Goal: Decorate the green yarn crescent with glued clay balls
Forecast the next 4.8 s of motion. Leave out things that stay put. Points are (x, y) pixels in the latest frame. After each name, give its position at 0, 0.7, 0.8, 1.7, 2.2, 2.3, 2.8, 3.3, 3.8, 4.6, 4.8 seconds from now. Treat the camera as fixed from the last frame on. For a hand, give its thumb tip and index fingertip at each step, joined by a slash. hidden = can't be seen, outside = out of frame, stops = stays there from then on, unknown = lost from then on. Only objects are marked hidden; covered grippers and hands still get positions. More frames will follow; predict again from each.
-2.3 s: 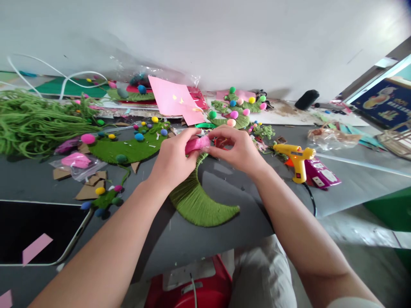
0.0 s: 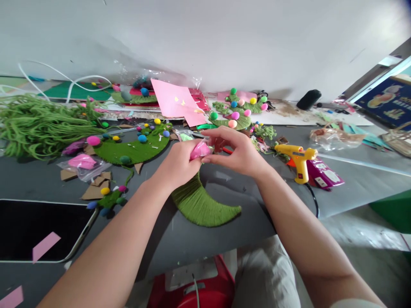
left hand: (201, 156)/(207, 156) (198, 160)/(201, 136) (198, 160)/(202, 138) (197, 155)/(201, 156) (201, 157)/(197, 158) (201, 156)/(198, 155) (199, 158)/(200, 131) (197, 157)/(202, 129) (198, 154)/(198, 148) (199, 158)/(195, 156) (198, 161)/(196, 158)
right hand: (202, 162)/(201, 134) (203, 159)/(205, 152) (201, 158)/(203, 151) (204, 149)/(201, 148) (200, 157)/(201, 151) (202, 156)/(206, 146) (196, 153)/(199, 149) (195, 153)/(205, 150) (199, 153)/(204, 136) (203, 159)/(199, 148) (200, 161)/(199, 154)

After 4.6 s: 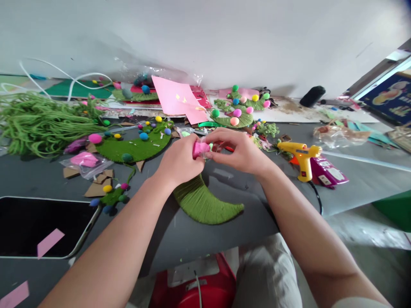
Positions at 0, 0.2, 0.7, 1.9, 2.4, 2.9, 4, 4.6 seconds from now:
pink clay in clear plastic wrapper: (201, 149) (203, 152) (200, 147) (198, 145) (192, 142) (196, 142) (195, 141) (190, 141)
left hand: (201, 156)/(197, 153) (200, 159)/(198, 156) (198, 155)/(194, 151) (195, 153)/(195, 147) (190, 149)/(190, 145) (193, 150)/(193, 145) (199, 149)/(193, 146) (191, 147)/(186, 143)
right hand: (205, 156)/(201, 145) (202, 158)/(201, 151) (205, 148)/(204, 146) (205, 149)/(200, 142) (230, 115)/(230, 120) (205, 146)/(201, 133) (215, 135)/(206, 129) (206, 164)/(188, 144)

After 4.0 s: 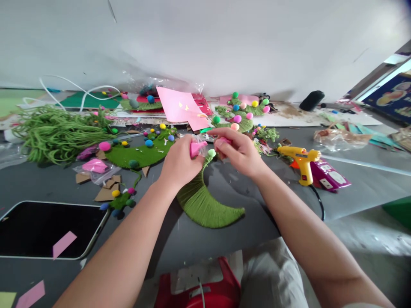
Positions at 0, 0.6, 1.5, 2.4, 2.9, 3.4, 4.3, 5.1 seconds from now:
pink clay in clear plastic wrapper: (197, 148) (192, 148) (160, 150) stops
small lump of pink clay: hidden (211, 166) (209, 148) (220, 135) (221, 140) (217, 145) (215, 143) (212, 140)
left hand: (200, 155)/(195, 153) (193, 153)/(189, 150) (204, 136)/(206, 136) (199, 128)/(201, 135) (196, 136)/(194, 136) (207, 156)/(209, 155) (220, 155)/(220, 135) (218, 142)/(222, 143)
right hand: (215, 142)/(207, 136) (208, 169)/(190, 151) (204, 152)/(202, 141) (214, 137)/(210, 133) (218, 133)/(211, 136) (213, 139)/(221, 147) (211, 143)/(213, 147) (211, 139)/(207, 136)

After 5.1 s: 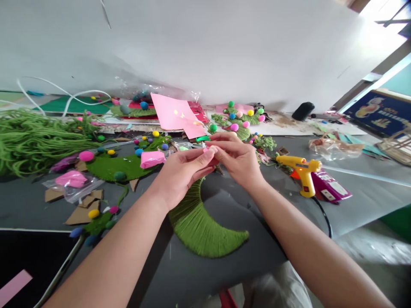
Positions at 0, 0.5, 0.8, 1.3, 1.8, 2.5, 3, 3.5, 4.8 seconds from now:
small lump of pink clay: (211, 150) (214, 152) (211, 155) (211, 153) (206, 163) (238, 142) (218, 147) (210, 155) (215, 148)
left hand: (218, 152)/(222, 153) (220, 163)/(215, 162) (221, 164)/(219, 155) (224, 166)/(221, 154) (219, 157)/(212, 162) (190, 128)/(217, 150) (200, 134)/(217, 147) (211, 142)/(211, 151) unknown
right hand: (210, 149)/(205, 145) (220, 139)/(218, 142) (210, 154)/(205, 146) (214, 150)/(214, 135) (204, 175)/(196, 149) (237, 126)/(225, 135) (217, 150)/(206, 132) (207, 159)/(199, 146) (210, 149)/(204, 143)

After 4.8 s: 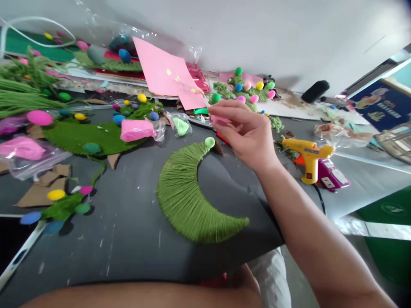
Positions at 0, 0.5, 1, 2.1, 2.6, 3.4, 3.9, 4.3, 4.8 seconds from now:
small lump of pink clay: (220, 120) (218, 129) (229, 122) (230, 115) (225, 118) (221, 116) (221, 114) (220, 118) (222, 121)
right hand: (213, 121)/(205, 113) (214, 116)/(202, 122) (226, 107)/(217, 121) (236, 103)/(219, 118) (222, 115)/(223, 118) (217, 122)/(220, 112) (221, 116)/(214, 104) (219, 116)/(208, 109) (226, 109)/(219, 115)

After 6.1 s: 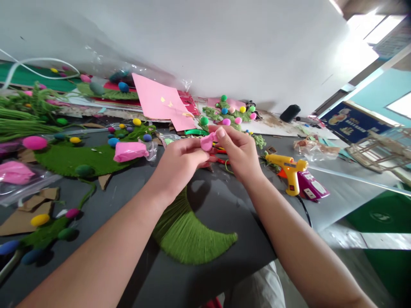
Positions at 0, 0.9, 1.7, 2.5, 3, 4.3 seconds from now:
small lump of pink clay: (208, 141) (205, 146) (205, 138) (233, 125) (224, 131) (230, 131)
left hand: (215, 152)/(220, 148) (213, 133)/(209, 145) (206, 124)/(214, 138) (177, 112)/(211, 135) (184, 112)/(222, 139) (197, 115)/(215, 147)
right hand: (216, 129)/(208, 130) (200, 145)/(198, 145) (204, 141)/(203, 129) (243, 114)/(219, 122) (227, 118)/(214, 133) (232, 117)/(220, 128)

